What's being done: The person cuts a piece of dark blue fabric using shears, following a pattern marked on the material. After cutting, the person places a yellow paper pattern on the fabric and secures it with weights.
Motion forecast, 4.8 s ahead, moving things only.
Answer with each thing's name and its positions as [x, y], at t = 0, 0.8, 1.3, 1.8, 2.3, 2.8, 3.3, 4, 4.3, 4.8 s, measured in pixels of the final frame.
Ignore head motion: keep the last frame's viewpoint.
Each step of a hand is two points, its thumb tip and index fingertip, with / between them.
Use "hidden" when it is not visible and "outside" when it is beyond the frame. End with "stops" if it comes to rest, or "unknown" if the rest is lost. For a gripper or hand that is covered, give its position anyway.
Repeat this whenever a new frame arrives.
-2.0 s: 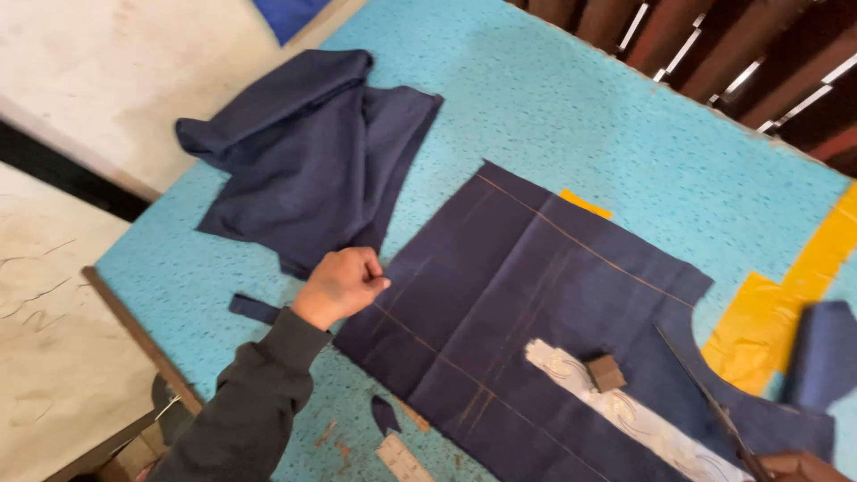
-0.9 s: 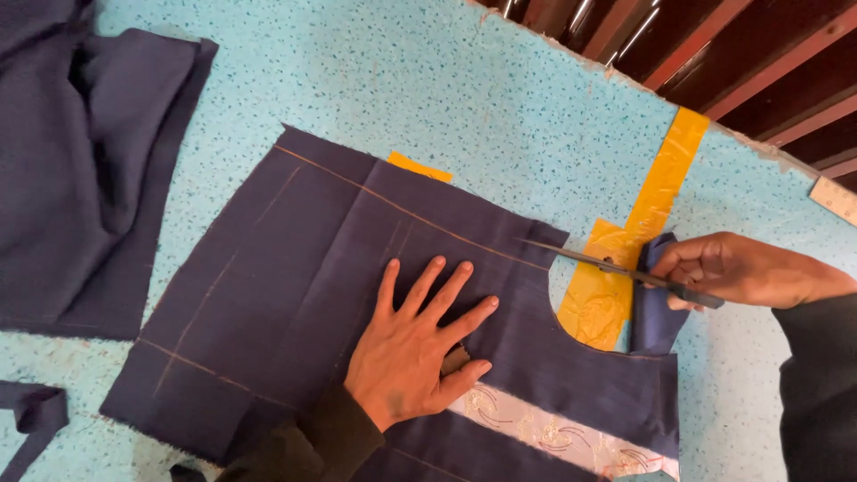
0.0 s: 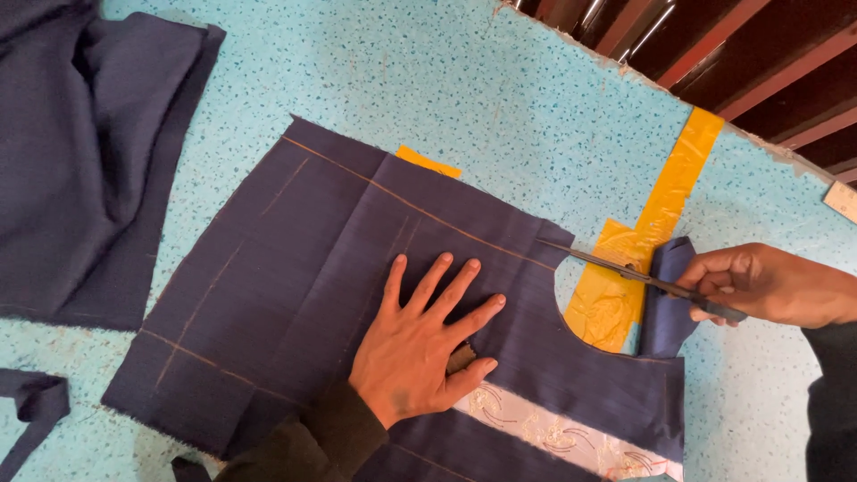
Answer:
metal tailor's shears: [648, 280] [595, 264] [564, 256] [545, 250] [507, 235] [474, 223] [441, 203] [404, 182] [376, 171] [383, 154]
left hand: [493, 362]/[501, 298] [490, 363]/[499, 299] [486, 363]/[495, 299] [401, 272]/[391, 212] [384, 264]/[370, 202] [382, 263]/[371, 202] stops
right hand: [692, 306]/[671, 307] [632, 298]/[614, 279] [596, 292]/[588, 282] [572, 283]/[568, 282] [534, 274]/[536, 270] [504, 263]/[505, 257] [471, 239]/[474, 234] [435, 217]/[440, 212] [412, 208]/[422, 206] [421, 190]/[427, 187]

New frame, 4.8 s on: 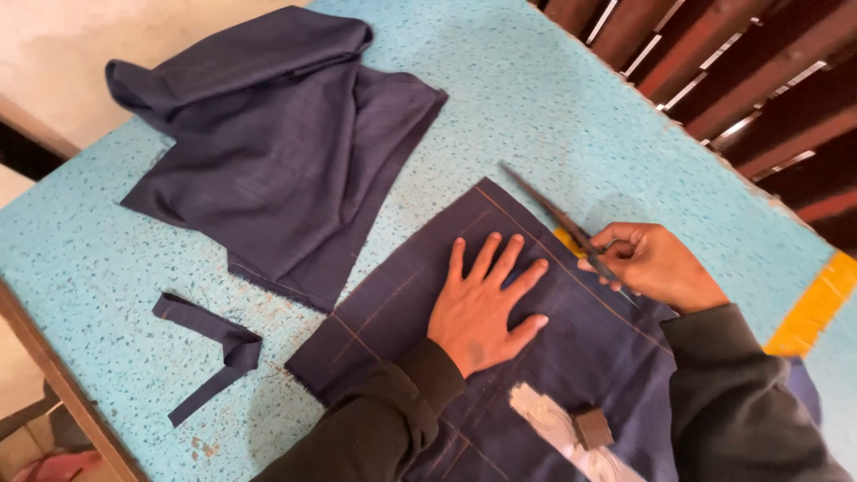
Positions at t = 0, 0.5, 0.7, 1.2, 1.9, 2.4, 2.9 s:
metal tailor's shears: [573, 230] outside outside outside outside stops
small square brown weight: [592, 428] [592, 428] [592, 428] [599, 449] outside outside outside
left hand: [545, 319]/[544, 262] [550, 323]/[553, 267] [575, 381]/[584, 321] [574, 444]/[579, 398] outside [358, 469]/[371, 427] [343, 450]/[353, 414]
right hand: [586, 266]/[588, 263] [829, 463]/[828, 443] outside outside outside outside outside

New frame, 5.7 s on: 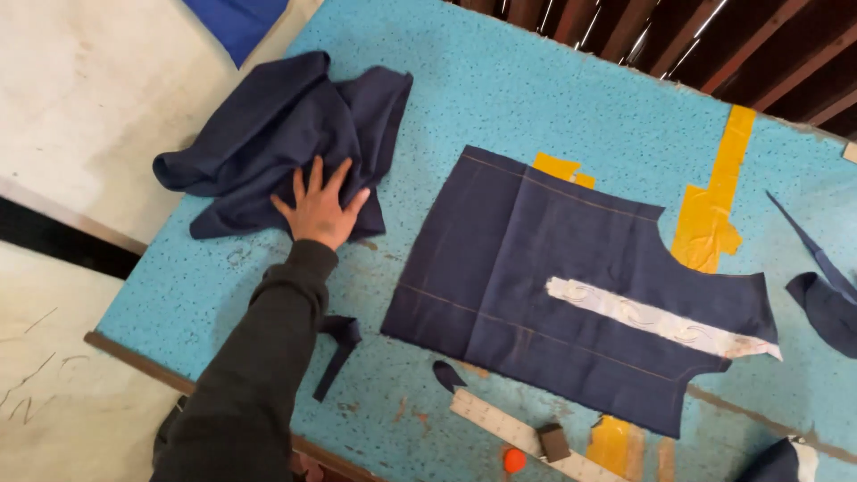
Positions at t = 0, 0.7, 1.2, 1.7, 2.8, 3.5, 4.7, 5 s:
yellow paper pattern: hidden [669, 113] [673, 153] [573, 262] [540, 263] [548, 264] [544, 266] [536, 268]
large crumpled navy fabric: [288, 150] [222, 175] stops
left hand: [362, 190]/[346, 162] [635, 225]/[510, 120] [521, 201]/[525, 145] [442, 297]/[468, 275] [484, 282]/[466, 235] [486, 282]/[472, 234] [458, 279]/[455, 235] [405, 279]/[412, 231]

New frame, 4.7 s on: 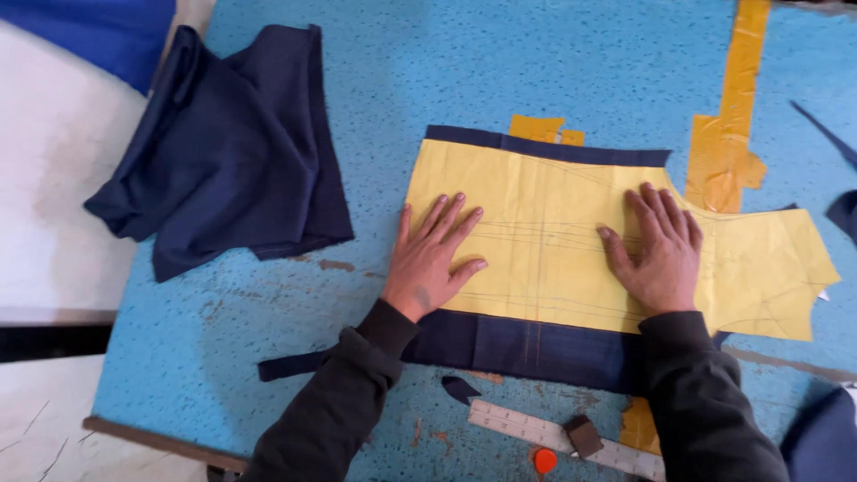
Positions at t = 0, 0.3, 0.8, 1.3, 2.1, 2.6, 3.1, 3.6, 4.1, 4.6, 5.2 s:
small square brown weight: [583, 435] [583, 435] [583, 435] [583, 435] [587, 437] [510, 317] [466, 281] [473, 293] [471, 282] stops
large notched brown weight: outside outside outside outside outside outside outside outside outside outside [638, 302]
left hand: [483, 261]/[479, 209] [423, 261]/[429, 207] [420, 262]/[425, 207] [422, 260]/[428, 206] [572, 455]/[602, 405] [528, 336]/[517, 301] [481, 297]/[469, 268] [501, 311]/[489, 281] [552, 320]/[550, 283] [595, 344]/[607, 306] [595, 340]/[600, 303]
right hand: [603, 231]/[630, 194] [601, 232]/[626, 196] [600, 233]/[625, 196] [603, 231]/[626, 195] [605, 231]/[633, 194] [601, 232]/[629, 193] [603, 234]/[633, 195] [609, 234]/[636, 194] outside/[665, 450] outside [635, 325]/[630, 305]

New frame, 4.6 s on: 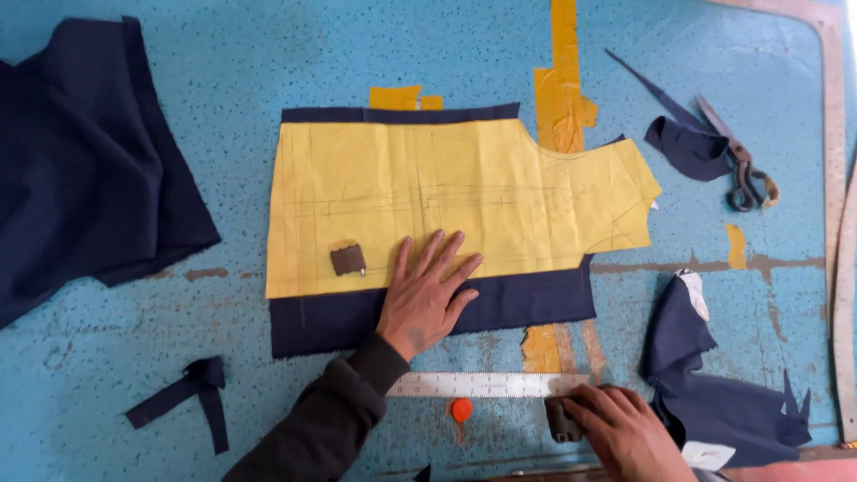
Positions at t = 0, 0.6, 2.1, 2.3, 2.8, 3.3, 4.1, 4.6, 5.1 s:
large notched brown weight: [573, 418] [500, 241] [490, 252] [490, 249] [490, 249] [490, 249] [478, 251] [489, 259] [499, 260]
short metal ruler: [487, 386] [487, 386] [487, 386] [487, 386] [480, 383] [498, 387] [425, 212] [433, 217] [432, 214]
round orange tailor's chalk: [461, 408] [461, 408] [461, 408] [461, 408] [467, 417] [492, 427] hidden hidden [514, 144]
left hand: [474, 289]/[481, 252] [472, 285]/[473, 250] [435, 269]/[437, 244] [448, 353]/[437, 328] [449, 378]/[439, 358] [439, 363]/[445, 374] [453, 241]/[447, 210] [458, 247]/[452, 219] [448, 216]/[385, 206]
right hand: [585, 426]/[564, 400] [507, 263]/[500, 246] [498, 272]/[487, 240] [494, 344]/[482, 319] [465, 423]/[469, 414] [485, 429]/[499, 429] [501, 263]/[474, 229] [511, 259]/[486, 226] [515, 152]/[513, 136]

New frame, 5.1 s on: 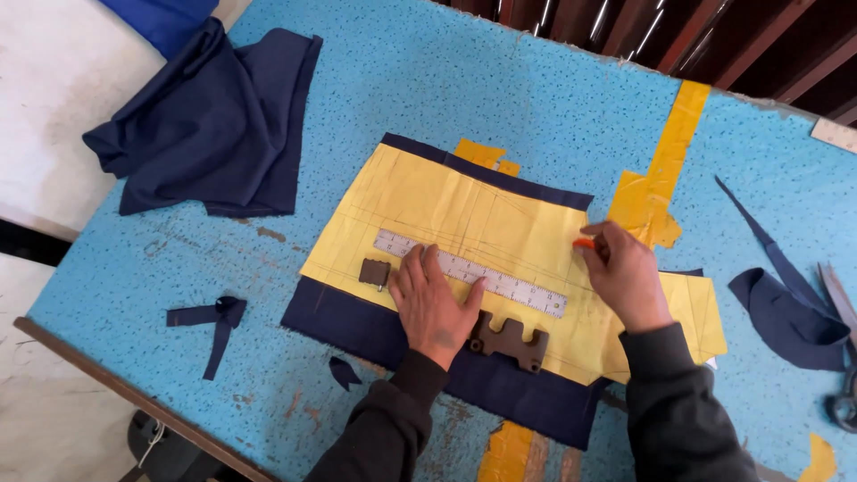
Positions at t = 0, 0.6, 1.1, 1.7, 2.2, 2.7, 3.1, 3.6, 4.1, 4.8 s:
yellow paper pattern: [503, 261] [494, 262] [494, 260] [490, 260] [478, 257] [494, 278] [477, 262] [469, 273] [470, 259] [473, 261]
round orange tailor's chalk: [584, 244] [574, 203] [572, 202] hidden hidden hidden hidden hidden hidden hidden
right hand: [581, 252]/[586, 236] [582, 205]/[572, 208] [586, 203]/[574, 211] [549, 240]/[531, 230] [527, 277]/[515, 266] [539, 276]/[535, 280] [499, 252]/[493, 239] [464, 250]/[458, 246] [482, 254]/[473, 235] [471, 241]/[462, 234]

